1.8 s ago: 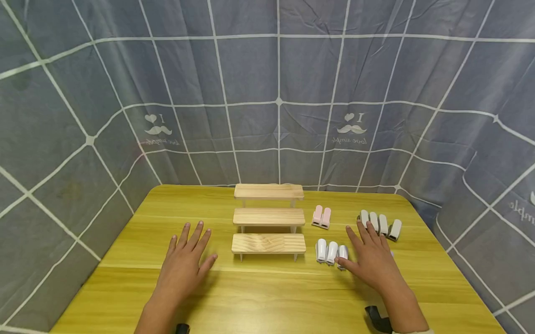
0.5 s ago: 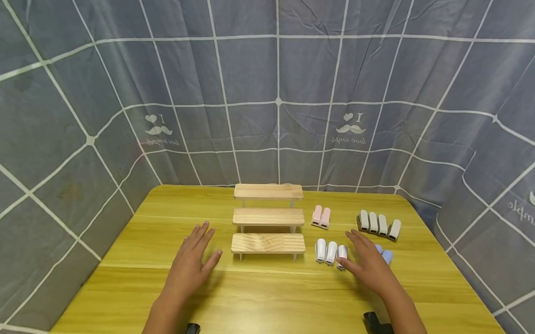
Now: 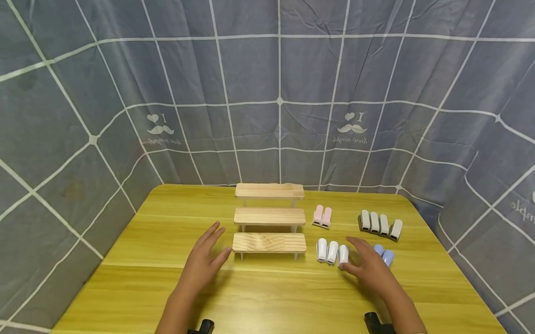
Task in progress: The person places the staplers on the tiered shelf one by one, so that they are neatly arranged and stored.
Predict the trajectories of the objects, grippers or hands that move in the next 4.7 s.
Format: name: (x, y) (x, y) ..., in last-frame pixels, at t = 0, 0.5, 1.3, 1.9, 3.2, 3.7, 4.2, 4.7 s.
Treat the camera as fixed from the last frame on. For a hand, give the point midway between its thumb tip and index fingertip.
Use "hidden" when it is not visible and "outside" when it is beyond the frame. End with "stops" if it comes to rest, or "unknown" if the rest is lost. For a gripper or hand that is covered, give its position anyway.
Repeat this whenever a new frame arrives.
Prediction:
small white stapler: (344, 256) (344, 256) (343, 255) (342, 255) (341, 240) (326, 226) (309, 213) (293, 201)
left hand: (224, 240) (234, 240) (237, 245) stops
right hand: (341, 251) (340, 254) (339, 255) (338, 254) (338, 239) (322, 226) (305, 213) (289, 201)

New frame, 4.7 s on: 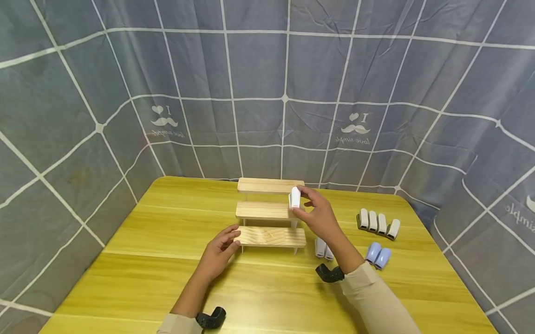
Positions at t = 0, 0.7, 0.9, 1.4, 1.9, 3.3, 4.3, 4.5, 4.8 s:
small white stapler: (295, 198) (275, 188) (271, 185) (262, 179) (254, 178) (247, 178) stops
right hand: (291, 198) (271, 187) (268, 185) (257, 178) (249, 177) (243, 179) (260, 186) (269, 191) (285, 202)

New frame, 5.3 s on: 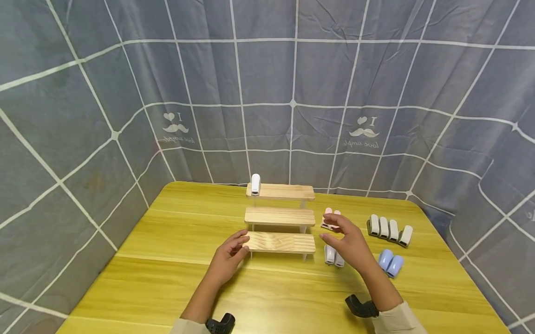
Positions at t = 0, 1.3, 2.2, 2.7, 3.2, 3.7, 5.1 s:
small white stapler: (339, 258) (339, 258) (340, 254) (340, 252) (340, 249) (340, 244) (306, 212)
right hand: (319, 226) (336, 252) (337, 254) (338, 251) (338, 248) (338, 244) (305, 211)

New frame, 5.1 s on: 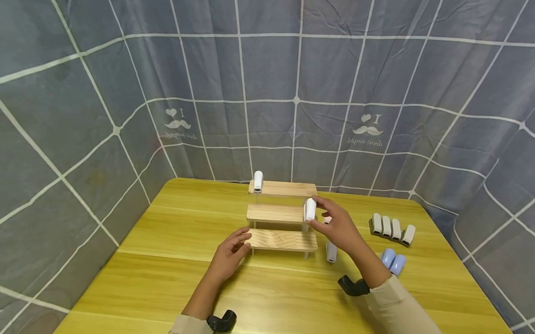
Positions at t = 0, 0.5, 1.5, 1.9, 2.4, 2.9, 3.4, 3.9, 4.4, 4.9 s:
small white stapler: (310, 210) (299, 201) (280, 185) (276, 182) (272, 180) stops
right hand: (307, 209) (295, 200) (277, 184) (272, 182) (268, 180) (266, 181) (265, 181) (267, 181) (277, 182) (300, 194)

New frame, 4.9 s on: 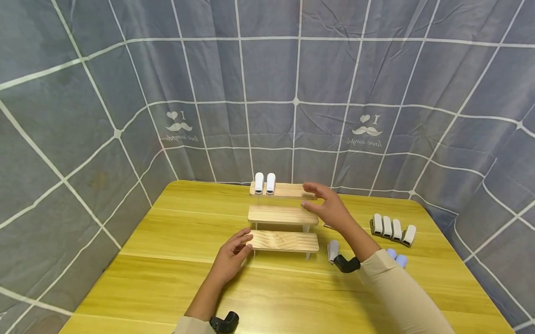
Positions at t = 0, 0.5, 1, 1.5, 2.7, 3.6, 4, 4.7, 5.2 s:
small white stapler: (333, 250) (333, 250) (333, 250) (333, 250) (334, 250) (333, 240) (331, 233) (320, 219) (309, 205)
right hand: (300, 194) (319, 215) (331, 232) (333, 242) (329, 249) (330, 239) (328, 233) (318, 219) (306, 204)

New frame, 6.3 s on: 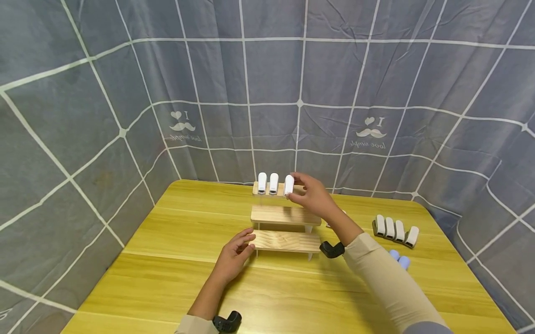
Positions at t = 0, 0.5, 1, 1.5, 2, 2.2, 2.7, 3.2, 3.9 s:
right hand: (285, 185) (282, 183) (281, 183) (282, 183) (289, 185) (294, 188) (314, 199) (341, 217) (374, 241)

